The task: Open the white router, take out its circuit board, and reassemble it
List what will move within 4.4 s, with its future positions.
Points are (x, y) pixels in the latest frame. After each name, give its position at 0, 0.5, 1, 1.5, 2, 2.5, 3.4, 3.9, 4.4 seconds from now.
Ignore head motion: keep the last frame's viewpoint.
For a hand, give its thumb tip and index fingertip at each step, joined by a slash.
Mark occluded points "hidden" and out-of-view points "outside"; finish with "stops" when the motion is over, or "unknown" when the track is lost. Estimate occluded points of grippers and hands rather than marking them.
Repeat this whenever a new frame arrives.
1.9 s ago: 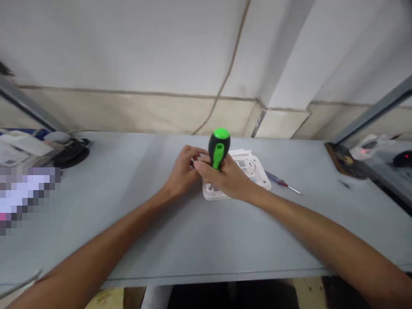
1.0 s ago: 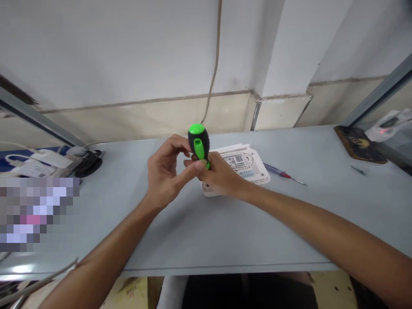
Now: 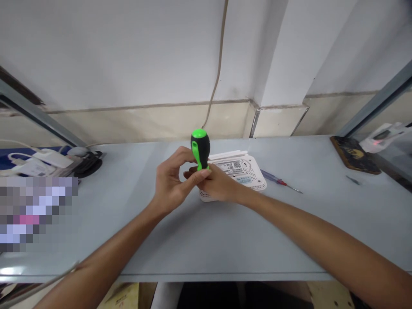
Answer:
green and black screwdriver: (202, 155) (201, 153) (204, 157) (204, 158) (195, 158) (193, 157) (200, 160) (202, 156) (200, 154)
left hand: (210, 173)/(206, 165) (207, 170)/(205, 147) (204, 171)/(207, 146) (201, 170)/(204, 148) (205, 177)/(204, 146) (208, 175)/(202, 147) (206, 182)/(209, 148) (209, 178)/(211, 150) (206, 175)/(210, 149)
right hand: (189, 179)/(195, 183) (185, 175)/(186, 169) (186, 176)/(188, 174) (185, 177)/(190, 178) (186, 181)/(194, 184) (187, 181)/(201, 186) (190, 182)/(193, 180) (188, 178)/(191, 177) (188, 179)/(189, 173)

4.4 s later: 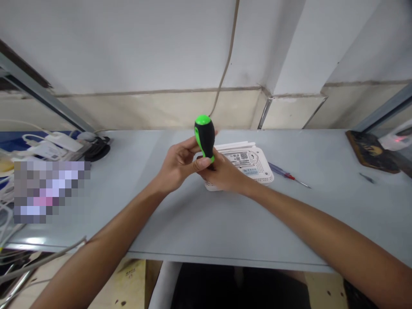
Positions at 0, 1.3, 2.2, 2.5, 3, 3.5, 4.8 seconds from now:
green and black screwdriver: (206, 142) (201, 148) (197, 153) (201, 149) (206, 156) (207, 154) (201, 149)
left hand: (212, 163)/(217, 137) (214, 165)/(197, 128) (217, 167)/(207, 136) (216, 165)/(204, 138) (207, 168)/(214, 152) (208, 172)/(210, 138) (203, 162)/(214, 152)
right hand: (193, 167)/(194, 162) (194, 172)/(207, 176) (196, 173)/(198, 177) (192, 172)/(205, 176) (195, 173)/(198, 173) (198, 173)/(198, 178) (197, 132)/(180, 127)

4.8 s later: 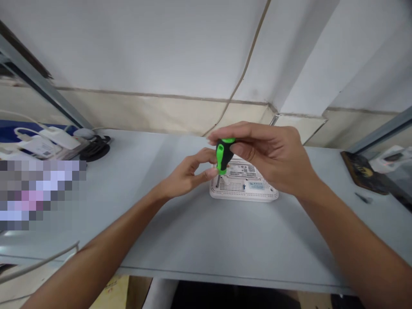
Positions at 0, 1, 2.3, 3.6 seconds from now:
green and black screwdriver: (223, 160) (227, 158) (231, 161) (230, 162)
left hand: (219, 173)/(228, 163) (230, 197)/(235, 172) (232, 197)/(238, 173) (231, 195)/(234, 171)
right hand: (229, 147)/(212, 140) (218, 157)/(214, 113) (220, 144)/(215, 122) (227, 156)/(213, 155)

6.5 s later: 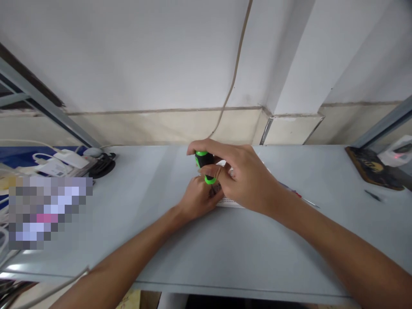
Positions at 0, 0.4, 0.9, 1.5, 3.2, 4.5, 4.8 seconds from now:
green and black screwdriver: (207, 169) (207, 169) (208, 169) (234, 142) (295, 185) hidden hidden
white router: hidden hidden hidden (244, 185) (247, 185) (238, 174) (238, 173)
right hand: (215, 169)/(186, 159) (217, 171)/(186, 160) (214, 170)/(183, 161) (236, 128)/(219, 114) (275, 192)/(261, 169) (263, 183)/(256, 168) (260, 186)/(259, 170)

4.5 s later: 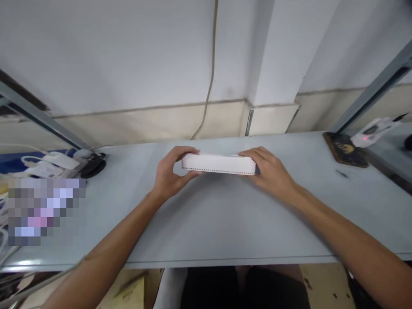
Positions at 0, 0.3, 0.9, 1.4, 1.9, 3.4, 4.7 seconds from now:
white router: (219, 165) (215, 166) (217, 165) (216, 168) (219, 174) (224, 178) (224, 178)
left hand: (205, 173)/(197, 153) (202, 166)/(193, 149) (208, 169)/(203, 157) (208, 167)/(201, 159) (210, 167)/(204, 164) (192, 166)/(200, 165) (198, 166)/(207, 155)
right hand: (242, 172)/(236, 159) (237, 174)/(239, 160) (242, 164)/(245, 161) (244, 163)/(244, 167) (255, 160)/(254, 156) (255, 160)/(254, 161) (261, 154)/(257, 151)

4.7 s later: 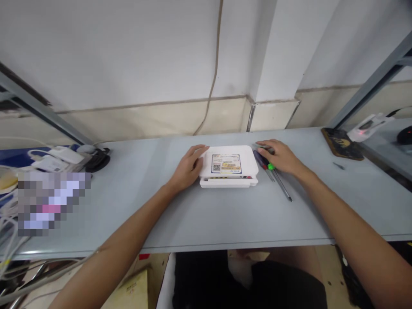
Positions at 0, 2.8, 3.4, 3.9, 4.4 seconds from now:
left hand: (200, 158)/(209, 148) (216, 169)/(210, 151) (218, 174)/(211, 152) (220, 173)/(211, 148) (219, 177)/(203, 139)

